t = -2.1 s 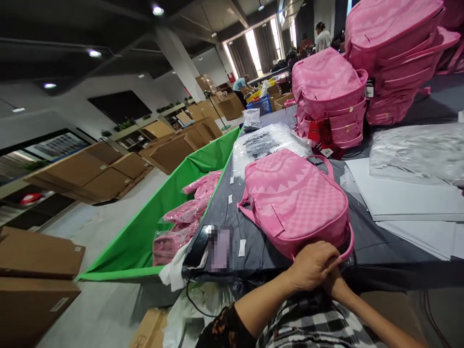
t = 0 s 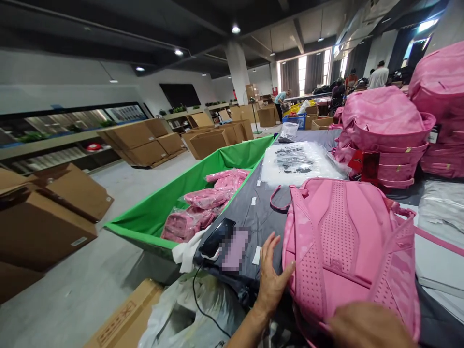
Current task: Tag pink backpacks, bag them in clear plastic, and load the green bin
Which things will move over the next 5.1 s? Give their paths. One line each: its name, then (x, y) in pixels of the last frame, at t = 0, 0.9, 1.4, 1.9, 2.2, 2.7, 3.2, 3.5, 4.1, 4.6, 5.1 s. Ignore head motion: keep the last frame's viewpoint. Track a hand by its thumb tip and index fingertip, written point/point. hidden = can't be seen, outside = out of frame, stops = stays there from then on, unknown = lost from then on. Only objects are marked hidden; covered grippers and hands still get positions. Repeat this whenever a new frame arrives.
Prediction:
pink backpack: (352, 256) (324, 250) (313, 239) (324, 243) (325, 242) (329, 233) (331, 236) (334, 243) (328, 243) (323, 247) (322, 243)
left hand: (295, 258)/(282, 236) (305, 182)/(297, 179) (283, 175)/(283, 181) (310, 177)/(304, 182) (308, 185)/(308, 176) (369, 208)/(365, 212) (373, 203)/(368, 200) (376, 189)/(383, 187) (342, 257)/(328, 271) (304, 192)/(301, 182) (296, 180)/(296, 182)

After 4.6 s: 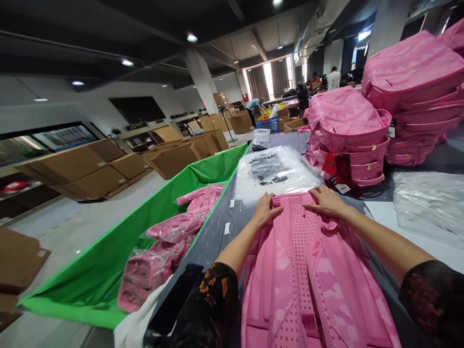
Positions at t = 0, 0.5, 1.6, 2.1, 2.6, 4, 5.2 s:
pink backpack: (312, 274) (309, 271) (306, 275) (308, 263) (306, 259) (300, 249) (287, 255)
left hand: (281, 208)/(277, 196) (272, 195)/(272, 198) (304, 229)/(293, 209) (303, 233)/(295, 212) (298, 221)/(288, 204) (296, 255)/(299, 241) (303, 277)/(304, 260)
right hand: (302, 206)/(304, 194) (301, 211)/(302, 200) (292, 209)/(299, 206) (309, 205)/(307, 198) (304, 205)/(299, 199) (295, 286)/(295, 286) outside

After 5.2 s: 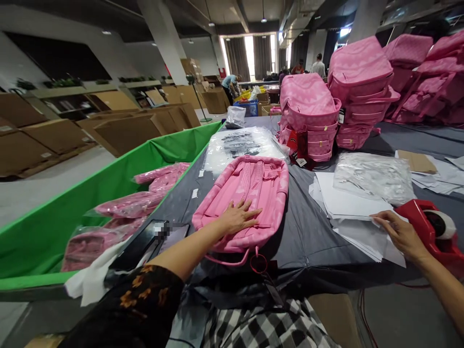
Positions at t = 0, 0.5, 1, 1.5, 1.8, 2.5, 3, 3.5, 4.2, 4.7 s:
red and black hang tags: (271, 282) (271, 282) (271, 282) (272, 296) (269, 284) (257, 282) (258, 279) (261, 288) (263, 302) (256, 312)
white tissue paper sheet: (377, 240) (351, 309) (330, 296) (309, 305) (305, 291) (305, 319) (302, 303) (324, 332) outside (297, 322)
left hand: (258, 221)/(262, 212) (334, 274)/(329, 281) (265, 282)/(256, 259) (268, 265)/(269, 260) (263, 258)/(272, 254) (267, 255)/(277, 269) (254, 249)/(271, 250) (258, 250)/(275, 253) (268, 259)/(272, 250) (261, 266)/(270, 272)
right hand: (376, 219)/(378, 222) (340, 273)/(341, 254) (314, 263)/(311, 260) (286, 285)/(298, 293) (300, 280)/(291, 280) (293, 273)/(287, 275) (303, 289)/(292, 280) (298, 304)/(305, 311) (303, 316)/(302, 333) unknown

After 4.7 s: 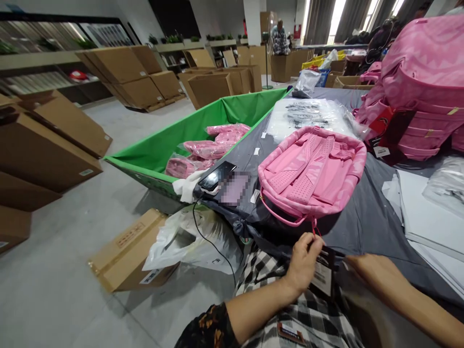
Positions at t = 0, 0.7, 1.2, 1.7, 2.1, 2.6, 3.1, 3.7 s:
red and black hang tags: (323, 272) (327, 256) (323, 257) (326, 256) (319, 257) (319, 257) (322, 260) (322, 255)
white tissue paper sheet: (343, 302) (329, 260) (329, 259) (337, 262) (329, 265) (341, 275) (343, 269) (334, 258)
left hand: (322, 237)/(324, 246) (313, 246)/(309, 242) (311, 227)/(309, 227) (311, 218)/(307, 219) (308, 219)/(305, 223) (312, 223)/(307, 221) (312, 222)/(310, 226) (312, 222)/(315, 222)

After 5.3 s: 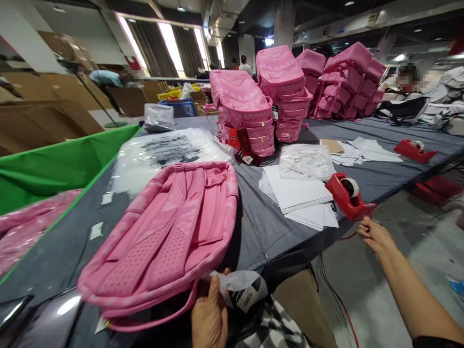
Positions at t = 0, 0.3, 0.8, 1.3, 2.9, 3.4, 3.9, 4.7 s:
pink backpack: (170, 237) (170, 237) (170, 237) (170, 237) (219, 226) (195, 217) (204, 218) (213, 241)
red and black hang tags: (245, 293) (242, 300) (225, 310) (231, 308) hidden hidden hidden hidden
white tissue paper sheet: (241, 288) (243, 293) (230, 300) (233, 293) hidden hidden hidden hidden
clear plastic bag: (168, 155) (168, 155) (168, 155) (168, 155) (168, 155) (168, 155) (168, 150) (181, 183)
left hand: (218, 270)/(220, 270) (218, 271)/(223, 266) (206, 280)/(215, 261) (207, 278)/(210, 265) (223, 199)/(215, 182) (217, 197)/(210, 183) (225, 206)/(213, 184) (163, 224)/(159, 222)

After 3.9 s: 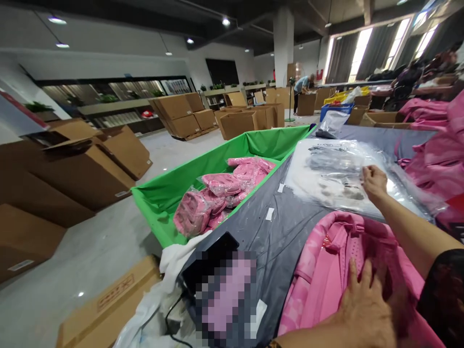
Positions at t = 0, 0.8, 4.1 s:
pink backpack: (352, 290) outside hidden
clear plastic bag: (348, 176) (383, 260) hidden
left hand: (427, 345)/(412, 278) (347, 313)/(344, 305) unknown
right hand: (358, 162)/(354, 172) (444, 235)/(424, 238) unknown

